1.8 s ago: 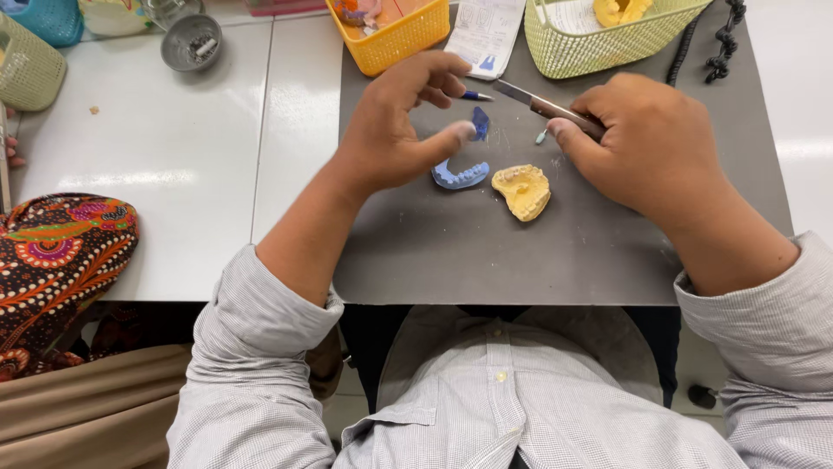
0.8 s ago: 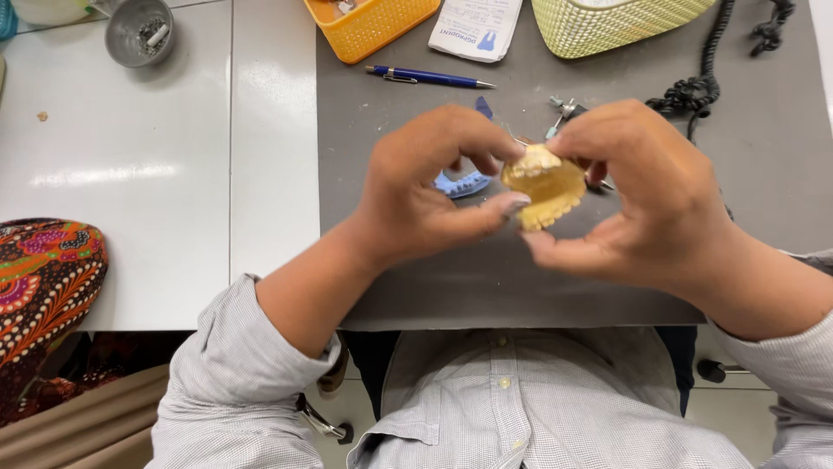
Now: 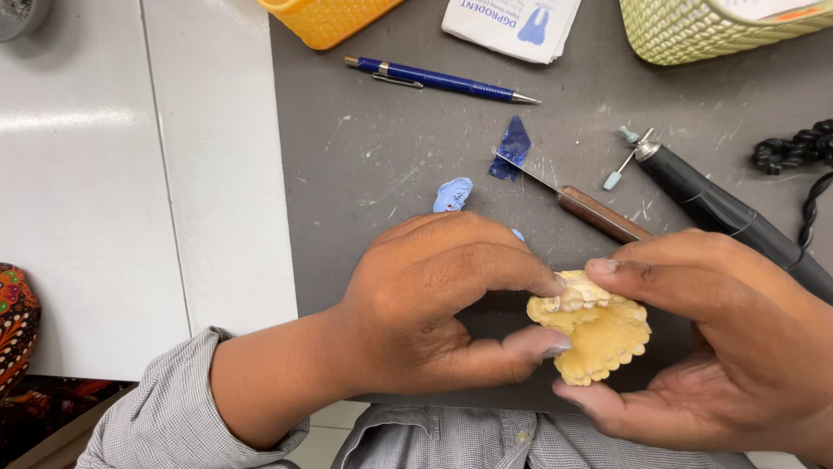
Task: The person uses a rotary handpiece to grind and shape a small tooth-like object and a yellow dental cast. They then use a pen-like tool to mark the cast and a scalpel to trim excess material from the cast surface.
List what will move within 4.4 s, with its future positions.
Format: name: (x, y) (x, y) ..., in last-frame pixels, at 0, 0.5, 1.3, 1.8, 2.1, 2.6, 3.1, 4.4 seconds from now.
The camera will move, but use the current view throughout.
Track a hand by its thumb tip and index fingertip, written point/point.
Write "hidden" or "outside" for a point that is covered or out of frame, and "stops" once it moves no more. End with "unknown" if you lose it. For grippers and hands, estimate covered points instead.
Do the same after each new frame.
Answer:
yellow dental cast: (590, 326) (581, 327) (558, 307) (571, 315) (580, 324) (578, 335) hidden hidden
blue mechanical pencil: (442, 81) (442, 81) (442, 81) (442, 81) (442, 81) (442, 81) (442, 81) outside
left hand: (561, 346)/(543, 281) (557, 343)/(540, 282) (561, 348)/(544, 308) (576, 387)/(551, 312) (568, 372)/(547, 309) (555, 340)/(555, 263) (497, 315)/(536, 193) (518, 306)/(521, 255)
right hand: (569, 381)/(613, 261) (577, 382)/(614, 258) (571, 347)/(608, 281) (576, 375)/(627, 270) (577, 373)/(632, 277) (594, 376)/(641, 301) (624, 341)/(643, 295) (815, 175)/(808, 161)

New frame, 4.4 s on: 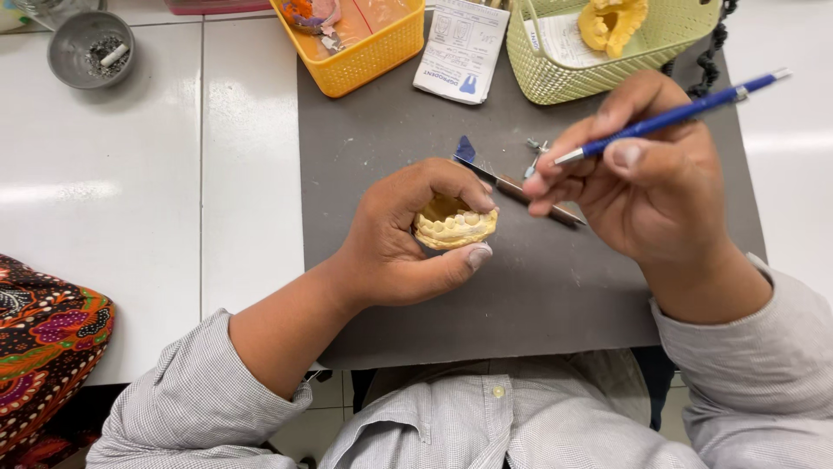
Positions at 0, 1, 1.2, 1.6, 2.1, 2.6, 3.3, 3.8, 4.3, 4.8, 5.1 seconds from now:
yellow dental cast: (456, 223) (451, 221) (451, 224) (456, 215) (448, 201) (472, 191) (458, 197) (460, 202) (454, 206) (451, 207) (450, 211)
blue mechanical pencil: (673, 117) (634, 172) (614, 165) (606, 143) outside (698, 128) (679, 105) (704, 104) (694, 113) (649, 155) (633, 168)
left hand: (477, 254)/(473, 213) (475, 250)/(463, 216) (473, 249)/(464, 216) (480, 240)/(468, 206) (483, 203)/(468, 171) (495, 210)/(482, 171) (486, 221)/(468, 187) (487, 224)/(471, 193) (481, 227)/(465, 194) (478, 235)/(457, 201) (476, 237)/(455, 209)
right hand: (623, 147)/(618, 141) (567, 222)/(676, 41) (563, 223)/(674, 45) (563, 217)/(681, 46) outside (679, 146)/(631, 146) (640, 144)/(624, 130) (664, 133)/(640, 139) (658, 145)/(623, 156) (661, 172)/(619, 181) (672, 181)/(629, 179)

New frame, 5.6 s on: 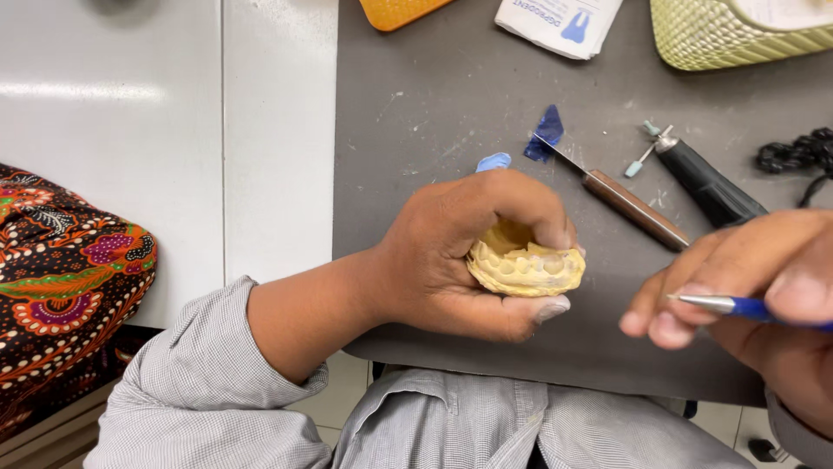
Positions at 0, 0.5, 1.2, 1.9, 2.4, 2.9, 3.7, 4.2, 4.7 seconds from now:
yellow dental cast: (525, 261) (525, 277) (522, 282) (510, 281) (535, 246) (549, 269) (553, 274) (543, 255) (556, 268)
blue mechanical pencil: (768, 311) (729, 350) (715, 376) (694, 382) (735, 283) (712, 242) (739, 276) (713, 283) (711, 293)
left hand: (560, 309)/(551, 249) (552, 316)/(544, 266) (552, 306)/(544, 262) (547, 302)/(508, 271) (553, 284)/(526, 267) (560, 306)/(560, 291) (581, 301)/(577, 227) (569, 307)/(579, 202) (574, 307)/(573, 227)
right hand: (811, 319)/(793, 300) (647, 334)/(658, 305) (616, 355)/(622, 327) (617, 369)/(625, 331) (645, 271)/(648, 239) (622, 266)/(653, 232) (622, 288)/(649, 234) (600, 292)/(636, 230) (602, 306)/(635, 238)

